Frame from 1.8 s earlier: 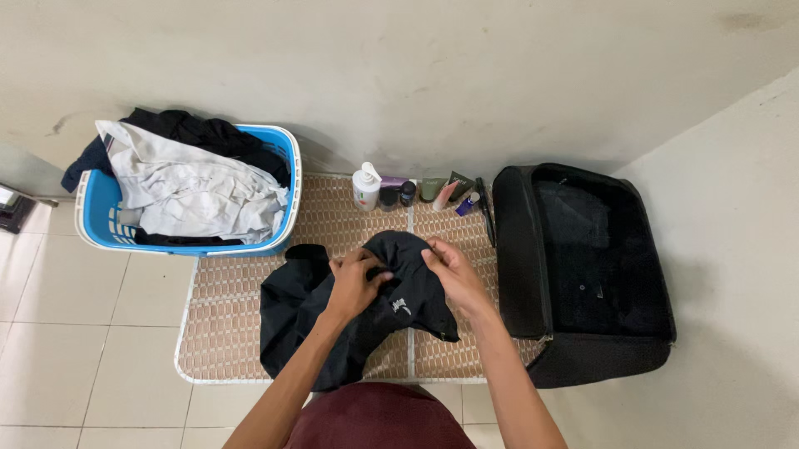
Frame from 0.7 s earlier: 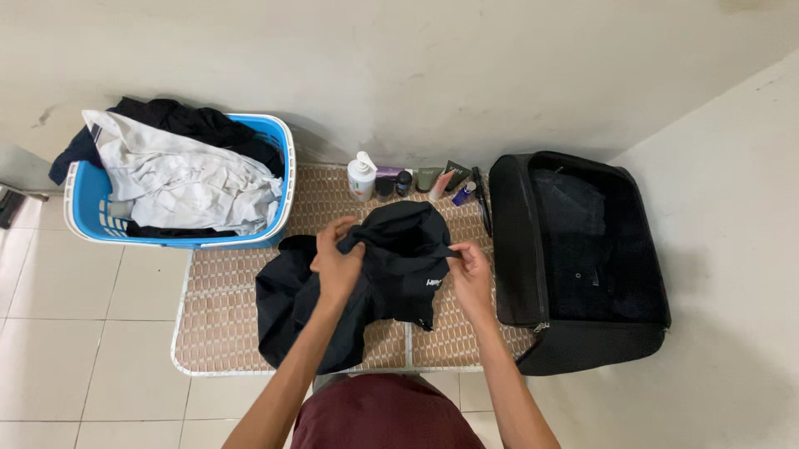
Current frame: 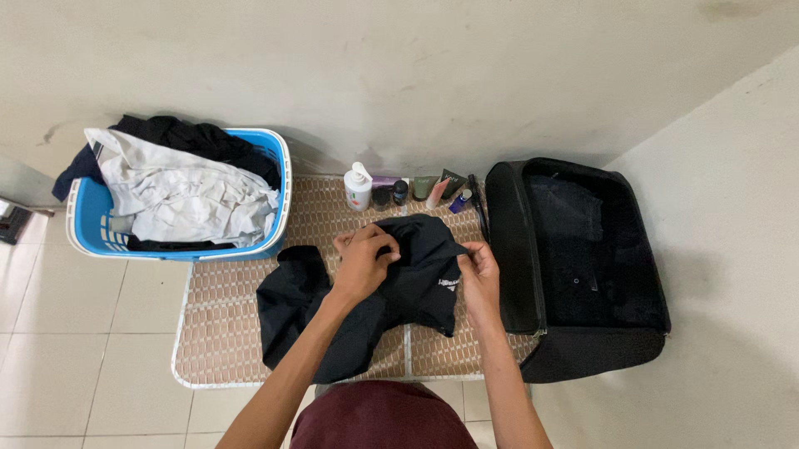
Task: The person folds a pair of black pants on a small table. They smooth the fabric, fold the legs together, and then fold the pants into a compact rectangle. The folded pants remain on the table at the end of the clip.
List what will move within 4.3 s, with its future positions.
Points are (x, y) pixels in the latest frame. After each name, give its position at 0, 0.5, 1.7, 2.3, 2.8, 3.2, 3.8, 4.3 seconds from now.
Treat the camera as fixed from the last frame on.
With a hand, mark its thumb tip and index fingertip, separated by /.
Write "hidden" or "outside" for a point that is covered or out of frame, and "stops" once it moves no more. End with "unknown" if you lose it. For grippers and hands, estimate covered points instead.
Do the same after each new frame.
black pants: (356, 293) (354, 298) (355, 302) (358, 296) (360, 291) (363, 300) (379, 302) (388, 301)
left hand: (393, 256)/(393, 254) (379, 234)/(379, 234) (396, 287)/(397, 274) (394, 278)/(391, 265) (361, 275)/(371, 258) (400, 264)/(397, 252) (433, 294)/(430, 287) (450, 281)/(442, 268)
right hand: (460, 255)/(458, 251) (439, 273)/(453, 249) (471, 243)/(452, 247) (429, 262)/(436, 283) (474, 255)/(460, 249) (468, 265)/(456, 266) (484, 245)/(470, 244) (481, 252)/(466, 250)

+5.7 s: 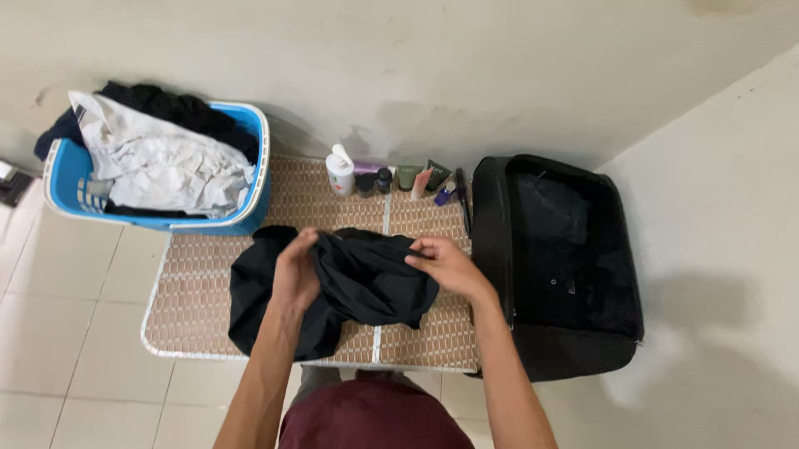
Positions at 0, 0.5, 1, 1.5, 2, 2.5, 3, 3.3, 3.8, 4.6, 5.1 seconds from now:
left hand: (312, 237)/(317, 230) (369, 274)/(372, 254) (367, 248)/(362, 243) (355, 232)/(347, 228) (358, 236)/(360, 236) (360, 241)/(342, 227) (381, 254)/(369, 249) (373, 262)/(363, 258) (387, 270)/(378, 245) (377, 253)/(377, 245) (390, 258)/(377, 248)
right hand: (406, 260)/(407, 260) (429, 236)/(411, 246) (445, 236)/(447, 227) (402, 265)/(407, 259) (396, 275)/(411, 256) (407, 250)/(408, 261) (428, 230)/(422, 241) (450, 237)/(441, 243) (446, 249)/(427, 247) (437, 254)/(437, 272) (409, 274)/(414, 277)

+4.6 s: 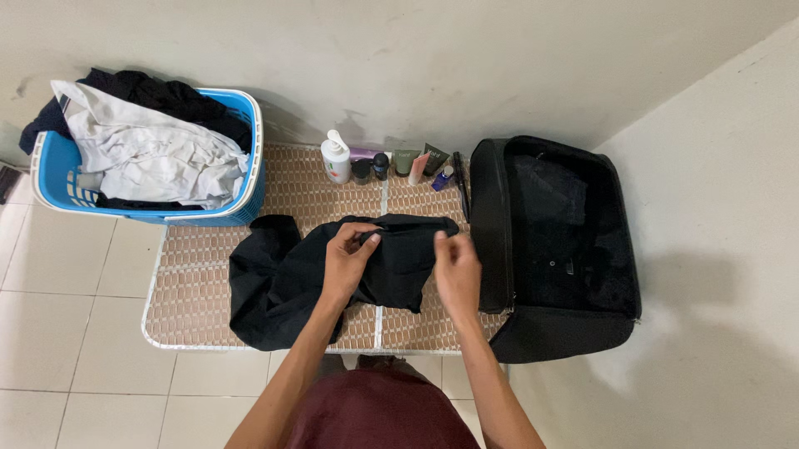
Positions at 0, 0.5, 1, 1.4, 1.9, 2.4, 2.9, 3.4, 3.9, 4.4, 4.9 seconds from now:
left hand: (378, 239)/(378, 231) (391, 244)/(378, 234) (360, 235)/(366, 236) (396, 254)/(402, 244) (401, 248)/(403, 241) (399, 227)/(399, 234) (398, 267)/(386, 239) (361, 230)/(360, 243) (374, 219)/(386, 224) (395, 268)/(402, 250) (355, 233)/(352, 232)
right hand: (439, 239)/(438, 257) (410, 260)/(415, 263) (446, 265)/(451, 246) (439, 277)/(444, 243) (442, 276)/(441, 243) (394, 293)/(416, 264) (424, 247)/(424, 249) (449, 233)/(441, 243) (405, 263)/(414, 233) (418, 243)/(426, 245) (450, 228)/(447, 248)

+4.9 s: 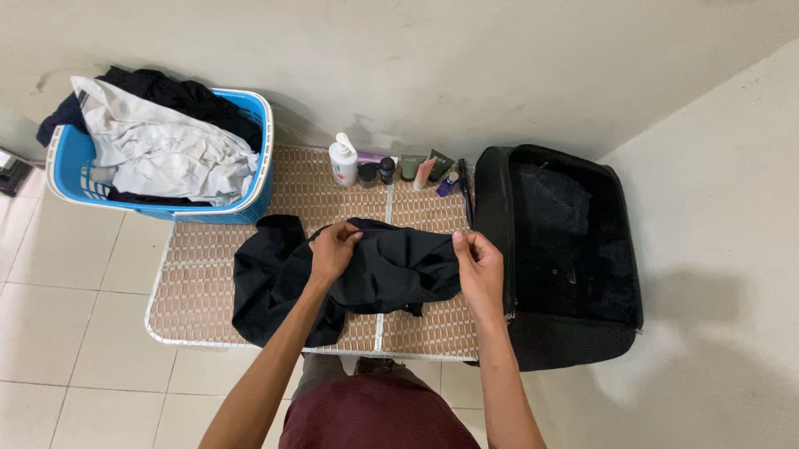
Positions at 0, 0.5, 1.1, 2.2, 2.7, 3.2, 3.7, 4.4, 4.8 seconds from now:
left hand: (360, 234)/(357, 234) (416, 255)/(406, 232) (383, 227)/(386, 234) (416, 266)/(411, 241) (371, 223)/(378, 230) (378, 219)/(386, 227) (362, 220)/(371, 224) (413, 264)/(412, 248) (394, 264)/(394, 254)
right hand: (456, 232)/(452, 253) (441, 237)/(433, 237) (419, 261)/(427, 248) (430, 250)/(432, 244) (449, 247)/(448, 246) (423, 266)/(429, 234) (438, 260)/(442, 250) (437, 263)/(447, 263) (422, 275)/(432, 250)

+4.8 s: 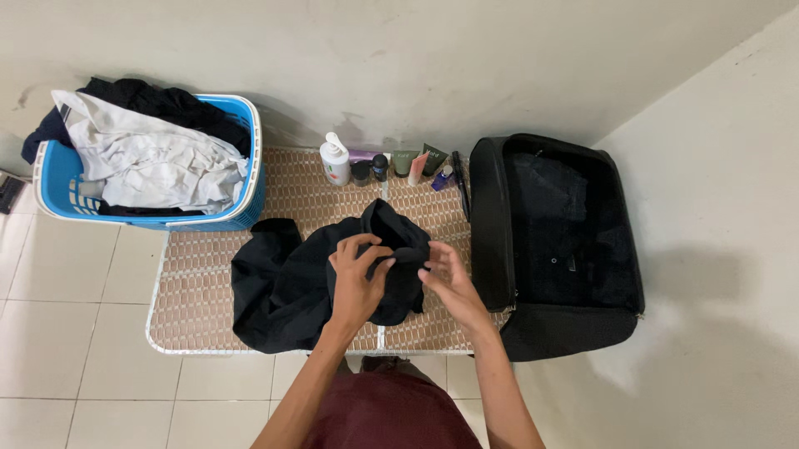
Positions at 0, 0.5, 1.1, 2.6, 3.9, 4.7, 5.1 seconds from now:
black pants: (330, 278) (329, 280) (324, 280) (332, 278) (329, 272) (319, 276) (308, 264)
left hand: (391, 263)/(390, 254) (369, 290)/(363, 285) (392, 262)/(372, 261) (362, 271)/(363, 224) (315, 276)/(318, 256) (300, 316)/(303, 305) (241, 267)/(248, 258)
right hand: (420, 274)/(429, 248) (427, 242)/(425, 249) (408, 262)/(403, 259) (429, 259)/(429, 255) (411, 253)/(427, 223) (366, 282)/(369, 271) (414, 251)/(413, 242)

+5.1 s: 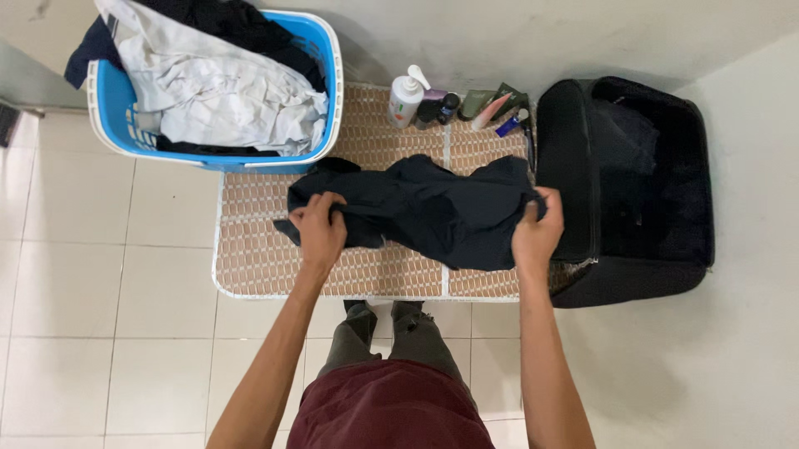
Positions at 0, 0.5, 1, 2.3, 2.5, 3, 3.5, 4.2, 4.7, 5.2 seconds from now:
black pants: (412, 212) (398, 212) (410, 214) (416, 203) (413, 225) (425, 222) (416, 233) (411, 240) (410, 239) (410, 247)
left hand: (335, 213)/(342, 204) (363, 259)/(357, 223) (377, 238)/(361, 187) (398, 275)/(397, 260) (403, 299)/(402, 281) (407, 178)/(395, 159) (377, 194)/(362, 193) (390, 230)/(377, 224) (351, 218)/(360, 222) (352, 234)/(346, 219)
right hand: (533, 201)/(533, 191) (517, 258)/(515, 243) (464, 244)/(486, 207) (483, 244)/(481, 241) (477, 277)/(477, 271) (479, 193)/(489, 174) (480, 182)/(484, 186) (452, 199)/(471, 174) (458, 224)/(446, 200) (477, 226)/(492, 225)

